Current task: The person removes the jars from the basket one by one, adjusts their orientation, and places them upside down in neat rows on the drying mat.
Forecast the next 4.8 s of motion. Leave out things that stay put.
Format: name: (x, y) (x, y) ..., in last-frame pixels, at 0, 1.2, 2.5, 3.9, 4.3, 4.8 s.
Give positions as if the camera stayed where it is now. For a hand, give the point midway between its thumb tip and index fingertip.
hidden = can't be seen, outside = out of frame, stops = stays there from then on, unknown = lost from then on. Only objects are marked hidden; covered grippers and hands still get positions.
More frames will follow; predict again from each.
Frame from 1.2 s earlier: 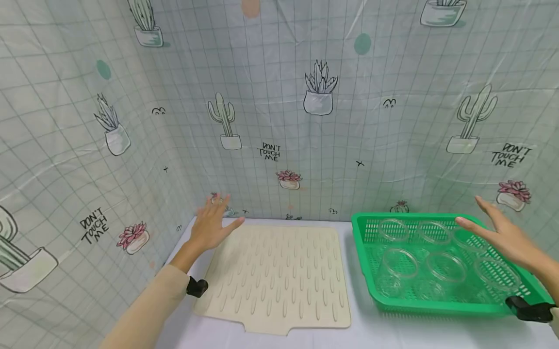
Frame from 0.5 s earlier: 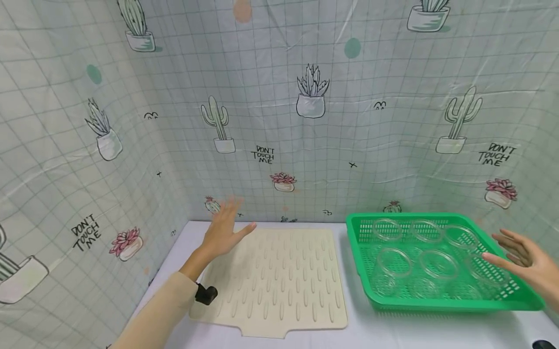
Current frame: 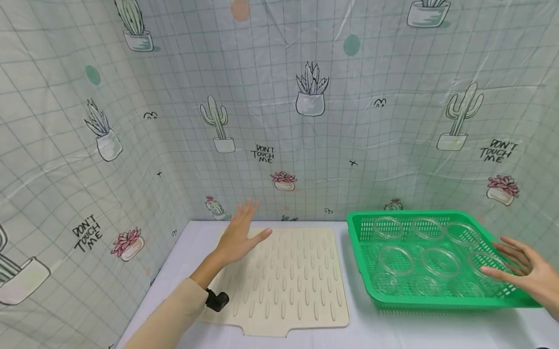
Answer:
clear plastic jar: (479, 273) (481, 275) (493, 236) (368, 223) (350, 222) (337, 219)
right hand: (494, 246) (484, 265) (491, 220) (363, 218) (349, 219) (336, 220)

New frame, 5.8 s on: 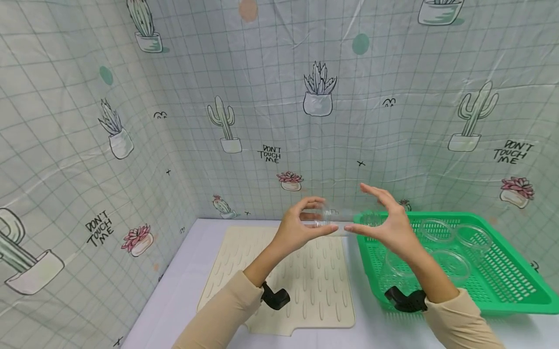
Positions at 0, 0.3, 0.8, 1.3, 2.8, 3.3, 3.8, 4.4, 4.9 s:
clear plastic jar: (339, 217) (337, 215) (344, 209) (345, 210) (327, 216) (311, 216) (292, 219) (272, 224) (259, 224)
left hand: (331, 212) (328, 210) (327, 207) (325, 209) (280, 221) (252, 241) (238, 257) (239, 270) (240, 272)
right hand: (354, 206) (368, 198) (370, 203) (359, 207) (339, 208) (325, 207) (308, 205) (282, 210) (262, 211)

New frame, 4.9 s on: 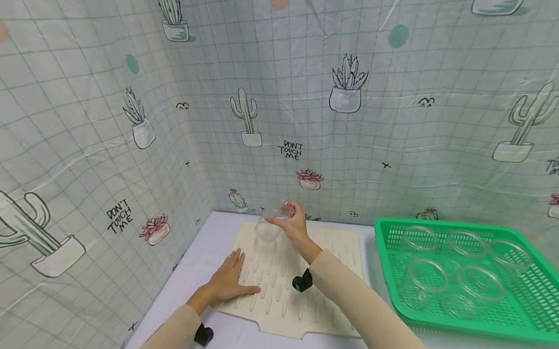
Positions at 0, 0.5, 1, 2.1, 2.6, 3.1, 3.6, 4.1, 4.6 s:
clear plastic jar: (275, 222) (268, 224) (264, 226) stops
right hand: (279, 208) (269, 210) (263, 214) (265, 212) (272, 204) (294, 189) (335, 191) (404, 195) (455, 217)

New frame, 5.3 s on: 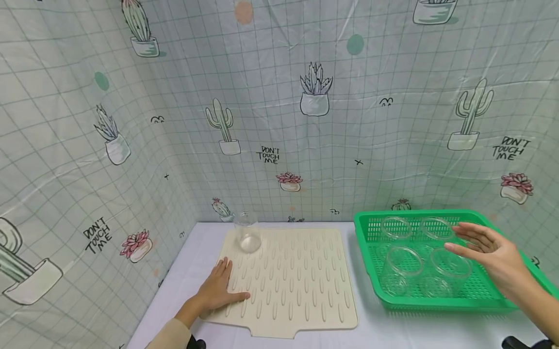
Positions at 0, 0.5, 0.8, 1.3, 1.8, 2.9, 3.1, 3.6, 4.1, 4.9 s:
clear plastic jar: (445, 273) (445, 273) (445, 273) (445, 272) (446, 273) (464, 254) (461, 249) (434, 229) (402, 221) (361, 214)
right hand: (453, 233) (452, 246) (448, 252) (441, 260) (441, 263) (453, 240) (450, 238) (425, 227) (394, 219) (356, 214)

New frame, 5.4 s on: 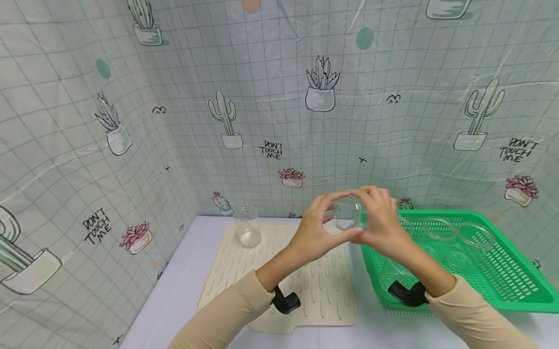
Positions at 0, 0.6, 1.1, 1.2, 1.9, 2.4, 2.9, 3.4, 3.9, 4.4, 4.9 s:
clear plastic jar: (354, 212) (349, 212) (350, 207) (349, 204) (346, 196) (352, 198) (348, 200) (340, 205) (321, 202) (309, 205) (300, 208)
left hand: (356, 211) (352, 212) (340, 206) (335, 204) (324, 196) (327, 198) (321, 200) (303, 208) (274, 219) (244, 232) (238, 261)
right hand: (347, 214) (346, 212) (349, 200) (357, 193) (378, 190) (368, 197) (363, 198) (358, 198) (338, 194) (326, 195) (316, 198)

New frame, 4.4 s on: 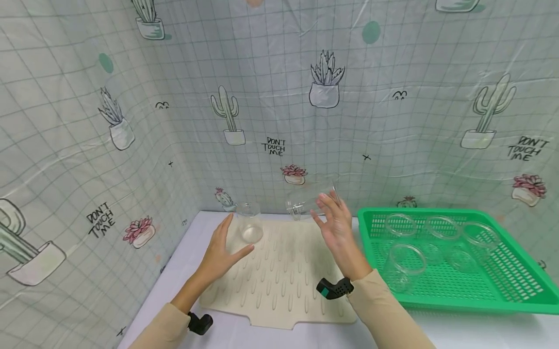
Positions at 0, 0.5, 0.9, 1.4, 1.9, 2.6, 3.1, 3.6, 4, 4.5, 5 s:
clear plastic jar: (311, 203) (302, 206) (300, 211) (295, 216) (287, 222) (282, 224) stops
left hand: (246, 229) (240, 257) (241, 265) (243, 269) unknown
right hand: (328, 193) (318, 195) (309, 198) (300, 202) (289, 208) (283, 213) (282, 211) (289, 191) (295, 188) (323, 193) (372, 209)

